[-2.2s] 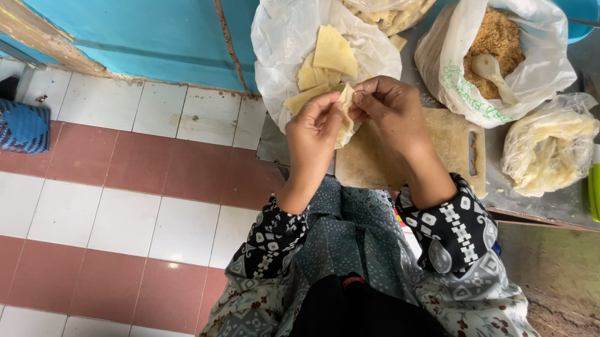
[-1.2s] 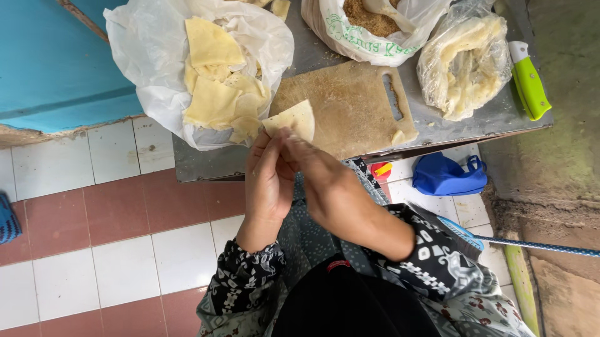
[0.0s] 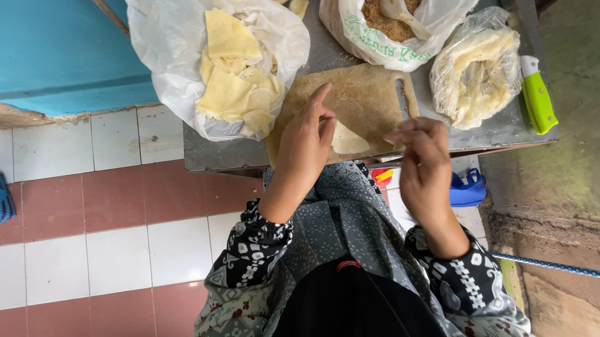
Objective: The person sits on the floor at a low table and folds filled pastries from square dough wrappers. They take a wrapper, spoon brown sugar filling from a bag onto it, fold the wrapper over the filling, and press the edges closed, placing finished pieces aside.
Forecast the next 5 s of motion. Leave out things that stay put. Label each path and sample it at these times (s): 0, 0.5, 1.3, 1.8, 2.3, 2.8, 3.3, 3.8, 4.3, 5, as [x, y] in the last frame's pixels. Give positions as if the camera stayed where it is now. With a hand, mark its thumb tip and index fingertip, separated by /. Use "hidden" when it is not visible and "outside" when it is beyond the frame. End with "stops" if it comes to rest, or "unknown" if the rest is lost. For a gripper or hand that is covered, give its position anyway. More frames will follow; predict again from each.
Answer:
thin pale dough wrapper: [347, 139] [321, 144] [329, 143] [387, 145] [380, 105] [354, 103] [342, 115] [327, 118] [325, 120] [331, 121]
white plastic spoon: [401, 13] [401, 13] [401, 13] [401, 13] [403, 5] outside [403, 49] [352, 124] [351, 123] [404, 48]
left hand: [337, 119]/[330, 80] [306, 137]/[293, 114] [312, 136]/[303, 128] [382, 115]/[373, 116] [358, 106]/[355, 104] [329, 108]/[319, 97] [317, 125]/[310, 117] [311, 130]/[300, 110] [310, 134]/[295, 104] [318, 132]/[309, 100]
right hand: [415, 152]/[393, 139] [342, 159]/[326, 120] [365, 154]/[334, 119] [466, 66]/[463, 48] outside outside [475, 15]/[459, 21] [390, 119]/[382, 111] [387, 118]/[377, 111] [460, 49]/[454, 52]

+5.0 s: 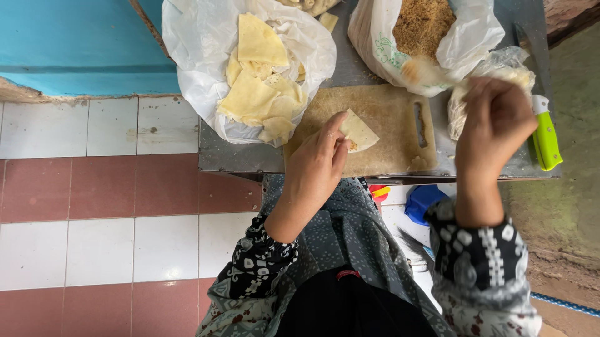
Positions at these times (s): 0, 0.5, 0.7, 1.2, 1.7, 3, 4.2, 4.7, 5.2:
thin pale dough wrapper: [357, 133] [361, 126] [355, 126] [350, 126] [349, 126] [354, 120] stops
white plastic spoon: [429, 75] [421, 38] stops
left hand: [344, 141]/[341, 112] [353, 138]/[347, 128] [348, 136]/[347, 128] [345, 138]/[342, 134] [342, 139]/[345, 132] [353, 132]/[349, 130] [347, 133]/[343, 131] [351, 136]/[350, 128] [349, 136]/[343, 131]
right hand: [482, 86]/[477, 87] [399, 113]/[402, 113] [374, 135]/[381, 130] [376, 130]/[377, 116] [364, 144]/[361, 131] [362, 136]/[364, 130] [356, 133]/[361, 127] [363, 138]/[361, 129] [358, 138]/[361, 119]

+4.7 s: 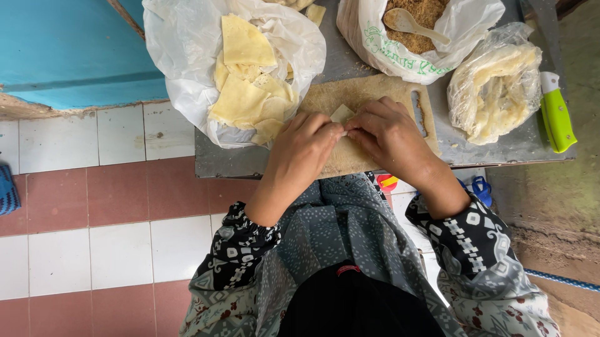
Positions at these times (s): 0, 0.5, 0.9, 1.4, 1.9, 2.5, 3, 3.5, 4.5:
thin pale dough wrapper: [342, 119] [339, 117] [338, 117] [337, 114] [336, 117] [337, 116] [299, 104] hidden hidden
left hand: [339, 137]/[337, 129] [337, 137]/[331, 132] [335, 132]/[338, 118] [328, 134]/[334, 115] [327, 134]/[327, 119] [330, 122]/[321, 82] [233, 115]/[195, 79] [204, 70]/[180, 42] [251, 95]/[264, 70]
right hand: [352, 138]/[350, 128] [347, 138]/[349, 118] [347, 131]/[350, 110] [348, 127]/[349, 102] [344, 129]/[345, 91] [353, 126]/[349, 75] [314, 100]/[296, 45] outside [290, 42]/[281, 41]

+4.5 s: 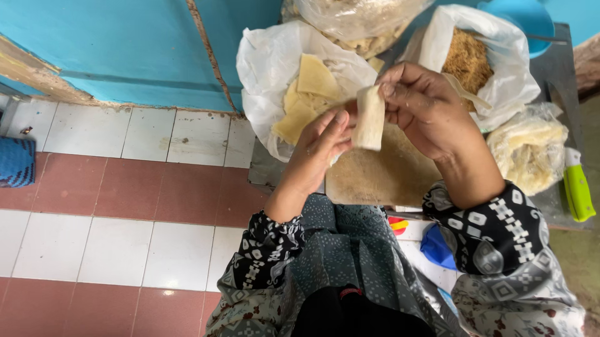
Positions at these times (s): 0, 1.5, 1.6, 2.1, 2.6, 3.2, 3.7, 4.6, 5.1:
thin pale dough wrapper: [369, 118] [431, 180] [416, 181] [393, 180] [387, 180] [388, 180] [403, 178] [396, 173] [396, 173]
white plastic spoon: [464, 93] [464, 93] [464, 93] [464, 93] [464, 93] [464, 93] [457, 93] [458, 86] [435, 143]
left hand: [346, 120]/[353, 103] [420, 175]/[419, 159] [406, 175]/[404, 160] [382, 180]/[380, 151] [378, 179]/[373, 168] [377, 178]/[372, 168] [389, 172]/[385, 170] [378, 169]/[374, 167] [374, 171]/[372, 163]
right hand: [390, 87]/[382, 85] [479, 230]/[457, 210] [476, 220]/[457, 202] [402, 196]/[396, 165] [407, 193]/[400, 162] [409, 194]/[396, 163] [476, 111]/[478, 98] [489, 75]/[489, 79] [475, 145]/[470, 143]

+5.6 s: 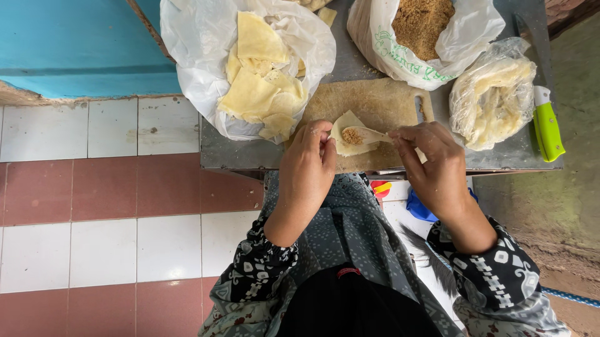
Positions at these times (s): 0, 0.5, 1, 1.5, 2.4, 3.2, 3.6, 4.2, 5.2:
thin pale dough wrapper: [352, 135] [354, 135] [357, 137] [357, 135] [346, 132] [350, 130] [352, 124] [349, 130] [351, 119]
white plastic spoon: [365, 136] [367, 135] [427, 62] outside stops
left hand: [331, 140]/[327, 126] [333, 141]/[330, 122] [340, 139]/[338, 115] [342, 140]/[338, 132] [341, 142]/[340, 124] [345, 158]/[343, 142] [348, 144]/[343, 139] [345, 146]/[341, 136] [344, 138]/[341, 130]
right hand: [400, 140]/[398, 134] [398, 142]/[395, 136] [466, 74]/[462, 77] [426, 82]/[438, 56] [353, 139]/[362, 98] [362, 149]/[374, 126] [360, 146]/[376, 119] [354, 148]/[362, 119] [352, 143]/[359, 110]

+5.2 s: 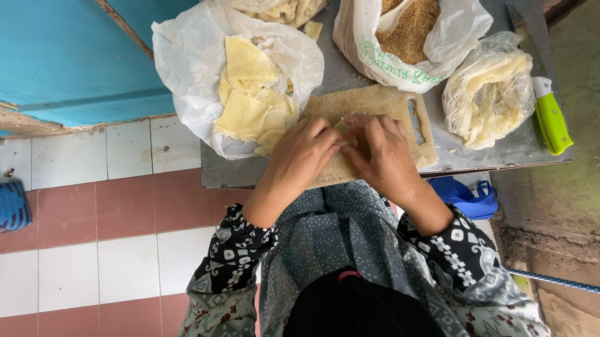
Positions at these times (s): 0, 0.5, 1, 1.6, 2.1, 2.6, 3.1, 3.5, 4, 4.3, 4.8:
thin pale dough wrapper: hidden hidden hidden hidden hidden hidden hidden hidden [301, 91] [363, 102] [339, 135]
stack of yellow dough wrappers: [244, 114] [244, 114] [244, 114] [244, 114] [244, 114] [244, 114] [248, 105] [260, 90] [289, 104] [271, 81] [268, 85]
left hand: [338, 148]/[334, 140] [340, 143]/[342, 120] [338, 149]/[341, 126] [334, 137]/[328, 100] [268, 137]/[234, 99] [242, 105]/[221, 80] [241, 96]/[228, 77] [245, 89]/[248, 81] [280, 100]/[275, 91] [273, 81]/[247, 58] [326, 146]/[328, 120]
right hand: [347, 152]/[350, 119] [351, 142]/[351, 117] [353, 144]/[352, 112] [354, 136]/[355, 89] [345, 92]/[345, 39] unknown

